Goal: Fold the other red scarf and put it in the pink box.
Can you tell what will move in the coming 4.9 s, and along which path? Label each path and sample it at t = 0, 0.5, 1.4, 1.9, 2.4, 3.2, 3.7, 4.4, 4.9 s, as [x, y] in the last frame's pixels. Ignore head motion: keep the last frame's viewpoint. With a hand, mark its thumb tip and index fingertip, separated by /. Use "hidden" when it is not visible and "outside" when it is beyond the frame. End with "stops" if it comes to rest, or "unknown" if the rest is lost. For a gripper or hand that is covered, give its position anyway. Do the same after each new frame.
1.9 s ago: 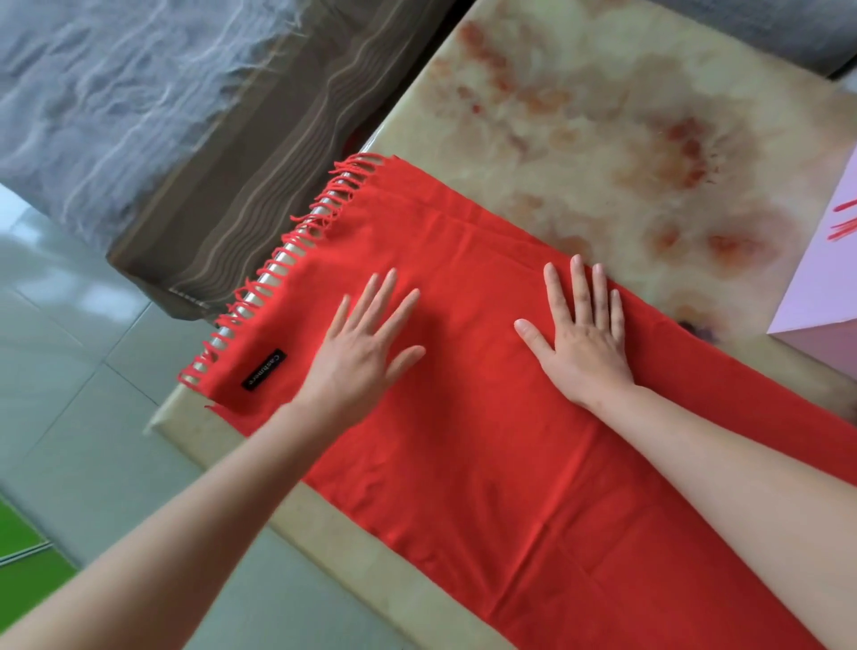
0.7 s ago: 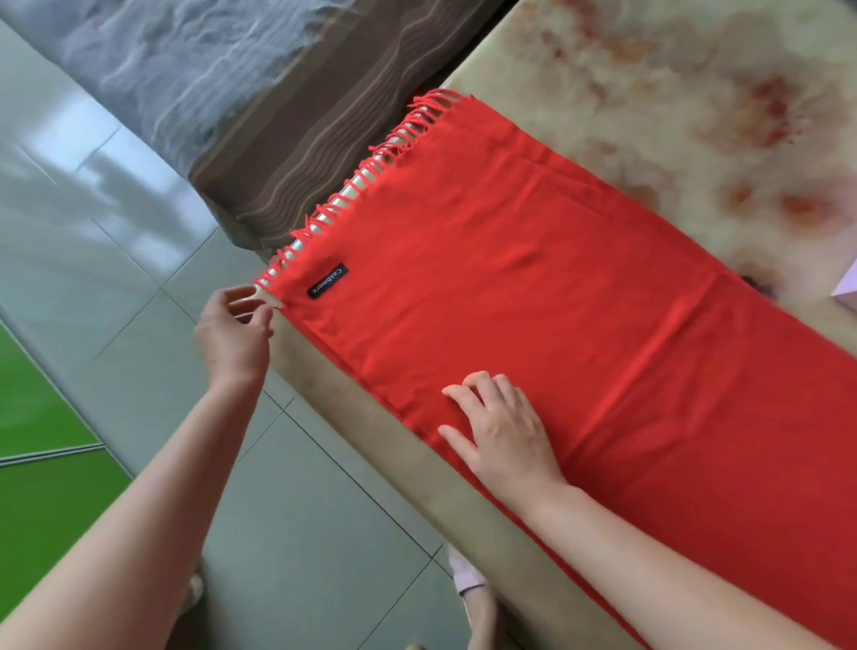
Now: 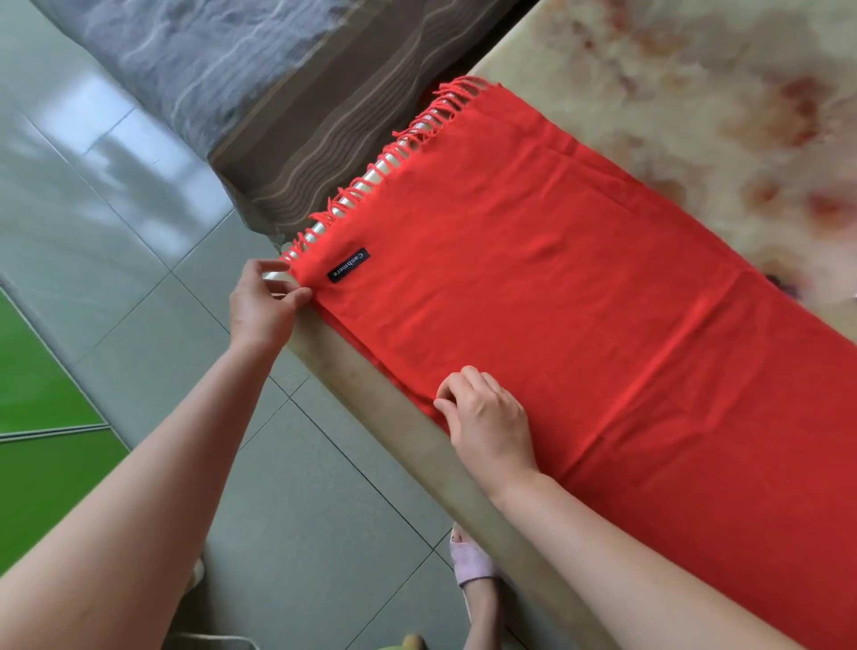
red fringed scarf: [609, 348] [609, 351] [588, 315] [551, 276] [551, 277] [589, 340] [602, 351] [616, 357] [618, 369]
left hand: [309, 290]/[289, 266] [311, 294]/[294, 259] [293, 284]/[268, 270] [292, 284]/[268, 272] [290, 285]/[276, 271] [300, 289]/[270, 268] [298, 287]/[272, 269] [296, 287]/[268, 266] [291, 287]/[263, 266]
right hand: [437, 407]/[447, 406] [415, 390]/[426, 383] [359, 347]/[375, 330] [313, 274]/[319, 266] [307, 293]/[311, 289] [415, 424]/[434, 397] [438, 419]/[451, 407] [496, 488]/[508, 467] [514, 515]/[517, 516]

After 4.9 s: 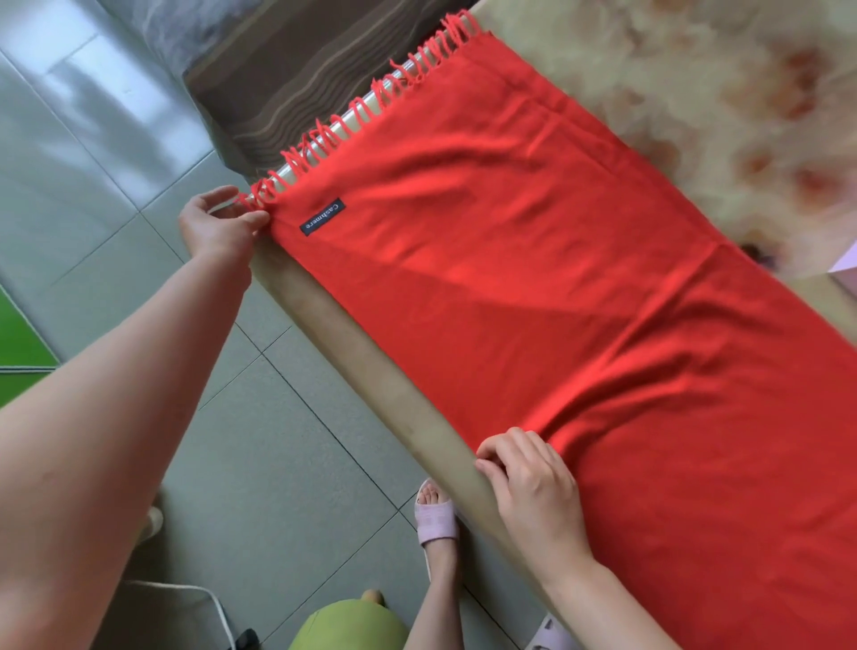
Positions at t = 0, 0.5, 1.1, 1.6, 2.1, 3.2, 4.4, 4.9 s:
red fringed scarf: [596, 335] [594, 354] [594, 354] [594, 354] [594, 354] [594, 354] [655, 422] [668, 435]
left hand: [268, 219]/[238, 194] [319, 209]/[280, 163] [442, 246]/[412, 189] [568, 336]/[554, 272] [580, 377]/[565, 306] [716, 599]/[704, 510] outside outside
right hand: [482, 461]/[485, 463] [526, 443]/[541, 388] [575, 458]/[613, 401] [577, 474]/[625, 404] [618, 546]/[664, 456] outside outside outside

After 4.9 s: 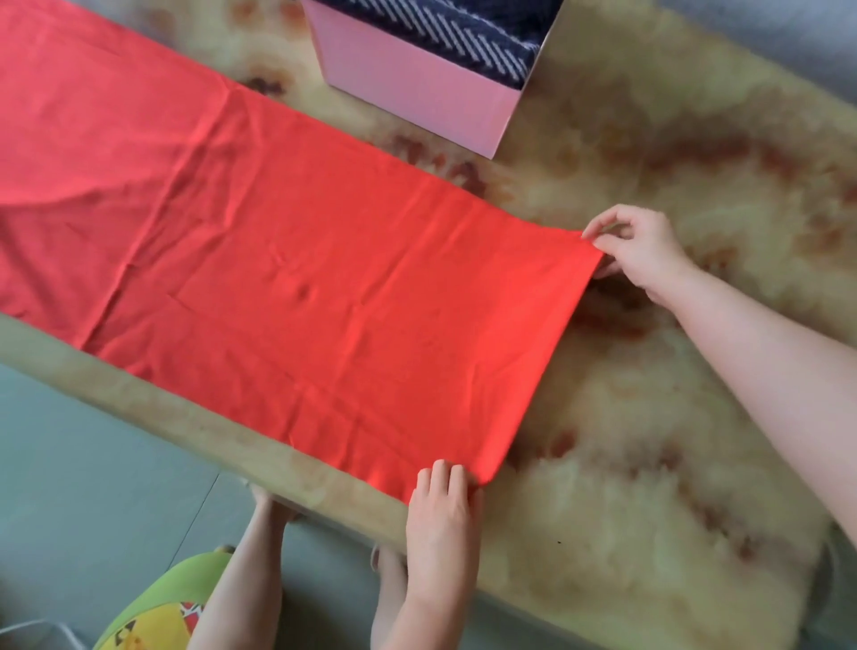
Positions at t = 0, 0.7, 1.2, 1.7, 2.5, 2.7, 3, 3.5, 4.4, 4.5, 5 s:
red fringed scarf: [248, 261] [168, 238] [124, 201] [25, 160] outside outside outside outside [6, 145] [10, 146] [14, 149]
left hand: [475, 494]/[473, 497] [378, 475]/[356, 471] [96, 356]/[68, 353] outside outside outside outside outside [85, 330]/[51, 332] [80, 331]/[45, 337] [84, 330]/[37, 338]
right hand: [601, 241]/[587, 238] [508, 194]/[488, 188] [270, 80]/[242, 71] outside outside outside outside outside [245, 115]/[243, 99] [251, 116]/[255, 95] [255, 105]/[264, 86]

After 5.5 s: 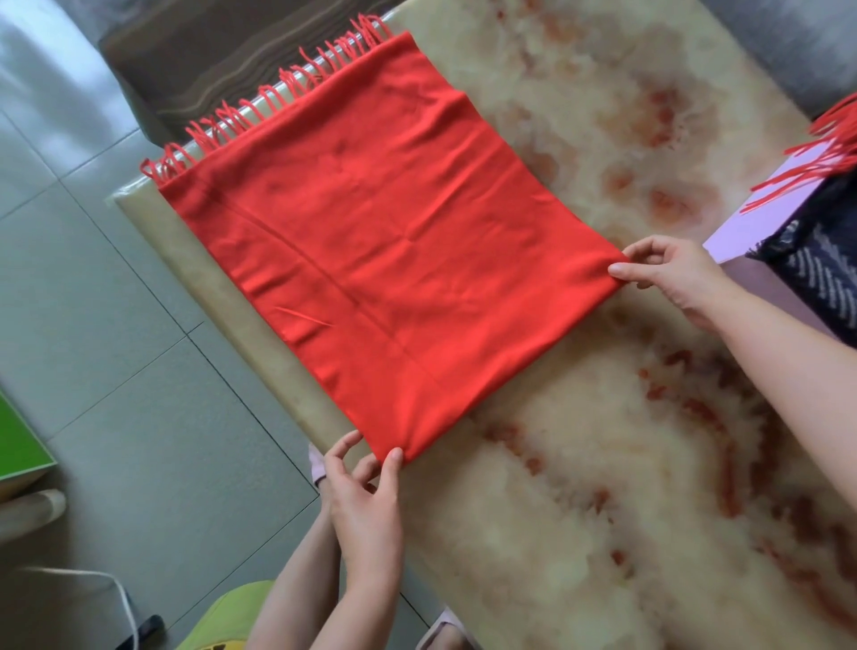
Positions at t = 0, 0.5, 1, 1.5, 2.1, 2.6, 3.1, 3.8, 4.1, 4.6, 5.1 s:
red fringed scarf: [391, 239] [400, 255] [406, 261] [449, 304] [411, 274] [374, 217] [374, 220] [380, 220] [380, 220] [387, 219] [361, 236]
left hand: [396, 447]/[362, 432] [400, 460]/[370, 451] [412, 473]/[386, 472] [449, 527]/[408, 517] [391, 459]/[379, 426] [238, 242]/[239, 237] [229, 236]/[221, 235] [317, 277]/[299, 225] [275, 214]/[258, 184] [274, 230]/[254, 212] [257, 243]/[254, 210]
right hand: [609, 273]/[622, 258] [617, 274]/[626, 272] [627, 279]/[637, 274] [681, 305]/[697, 289] [643, 252]/[612, 231] [463, 93]/[467, 94] [449, 86]/[467, 77] [416, 177]/[449, 119] [414, 193]/[454, 144] [323, 326]/[336, 345] [345, 366]/[357, 328]

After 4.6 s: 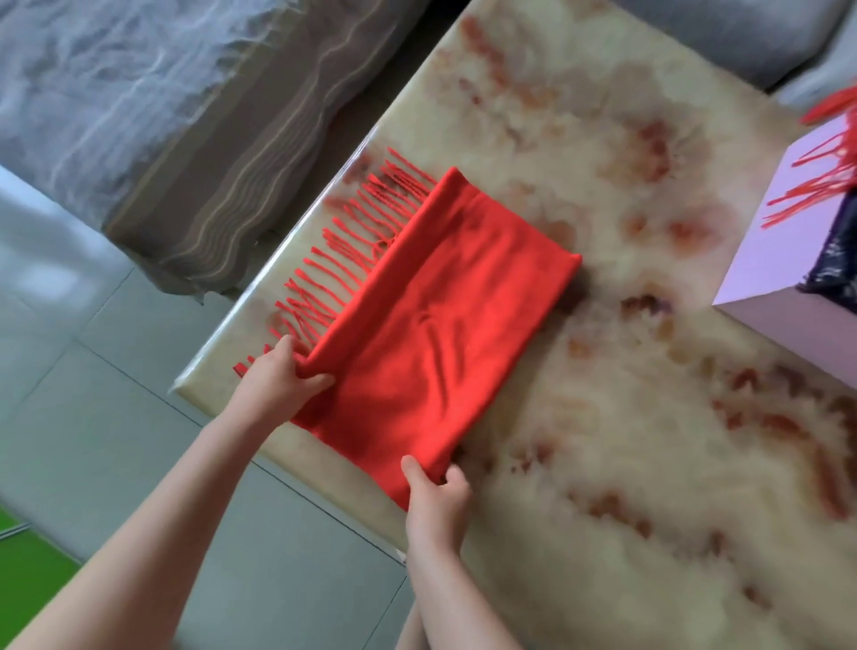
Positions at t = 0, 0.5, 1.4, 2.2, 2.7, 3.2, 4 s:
red fringed scarf: [431, 328] [425, 370] [472, 290] [472, 298] [472, 297] [507, 341] outside
left hand: [333, 376]/[308, 364] [336, 413]/[317, 375] [446, 242]/[403, 217] [480, 330]/[497, 297] [415, 281]/[381, 234] [441, 334]/[471, 298] outside
right hand: [407, 457]/[425, 471] [455, 509]/[457, 470] [521, 315]/[564, 304] [504, 356]/[523, 318] [521, 339]/[531, 297] [565, 378]/[567, 311] outside

